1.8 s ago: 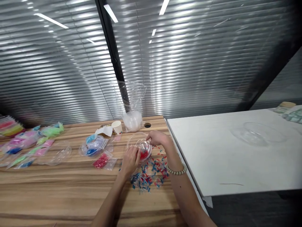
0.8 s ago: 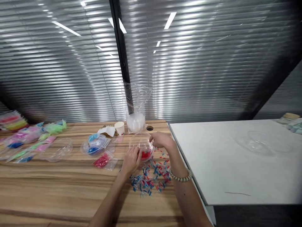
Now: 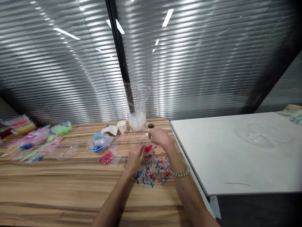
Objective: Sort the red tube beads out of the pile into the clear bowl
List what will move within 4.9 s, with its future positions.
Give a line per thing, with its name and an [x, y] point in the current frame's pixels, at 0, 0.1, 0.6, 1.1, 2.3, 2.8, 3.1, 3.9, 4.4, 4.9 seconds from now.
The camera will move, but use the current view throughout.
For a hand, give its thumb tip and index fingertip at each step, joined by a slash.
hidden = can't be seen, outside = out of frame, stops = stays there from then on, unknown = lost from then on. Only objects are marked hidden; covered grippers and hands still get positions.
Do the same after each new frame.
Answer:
clear plastic bowl with red tube beads: [143, 144] [141, 146] [141, 143] [140, 150] [168, 194] [183, 216] [212, 218] [209, 213] [185, 194] [183, 194]
left hand: [143, 148]/[145, 147] [143, 147]/[145, 147] [142, 149]/[146, 149] [142, 147]/[144, 149] [173, 206]/[179, 209] [159, 216]/[166, 211] [141, 195]/[144, 193] [158, 198]/[157, 179] [152, 208]/[153, 185] [150, 210]/[152, 185]
right hand: [152, 139]/[149, 139] [151, 139]/[147, 139] [151, 139]/[147, 140] [145, 142]/[145, 143] [192, 204]/[182, 206] [208, 223]/[199, 221] outside [238, 223]/[228, 217] [204, 186]/[196, 185] outside/[232, 216]

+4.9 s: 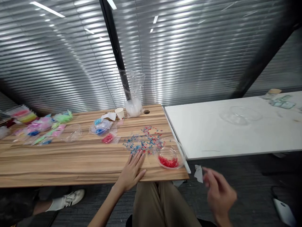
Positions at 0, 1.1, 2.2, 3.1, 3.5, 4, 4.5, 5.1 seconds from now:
left hand: [145, 171]/[146, 155] [139, 172]/[137, 156] [137, 168]/[138, 155] [142, 168]/[146, 157] [142, 168]/[146, 158] stops
right hand: [207, 173]/[201, 168] [141, 173]/[141, 158] [143, 174]/[144, 161] stops

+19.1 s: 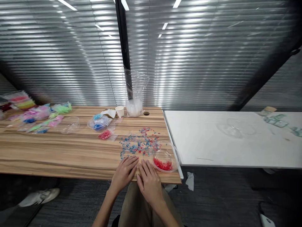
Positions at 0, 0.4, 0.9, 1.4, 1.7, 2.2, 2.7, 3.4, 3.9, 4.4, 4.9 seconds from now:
clear plastic bowl with red tube beads: [163, 161] [163, 161] [163, 161] [165, 158] [164, 159] [162, 158] [160, 156] [166, 164] [172, 170] [174, 173] [176, 171]
left hand: [136, 167]/[140, 160] [136, 168]/[140, 160] [136, 168]/[140, 159] [137, 168]/[140, 157] [135, 163]/[138, 157] [135, 149]/[136, 151] [139, 153]/[140, 153] [140, 152]/[141, 152] [141, 152]/[141, 153] [141, 150]/[142, 150] [141, 149]/[142, 150]
right hand: [139, 175]/[138, 163] [140, 175]/[138, 164] [154, 185]/[144, 177] [169, 165]/[176, 151] [168, 167]/[173, 154] [164, 167]/[172, 154] [169, 170]/[170, 162] [178, 179]/[177, 170] [186, 186]/[185, 176] [187, 193]/[186, 183] [186, 194]/[188, 185]

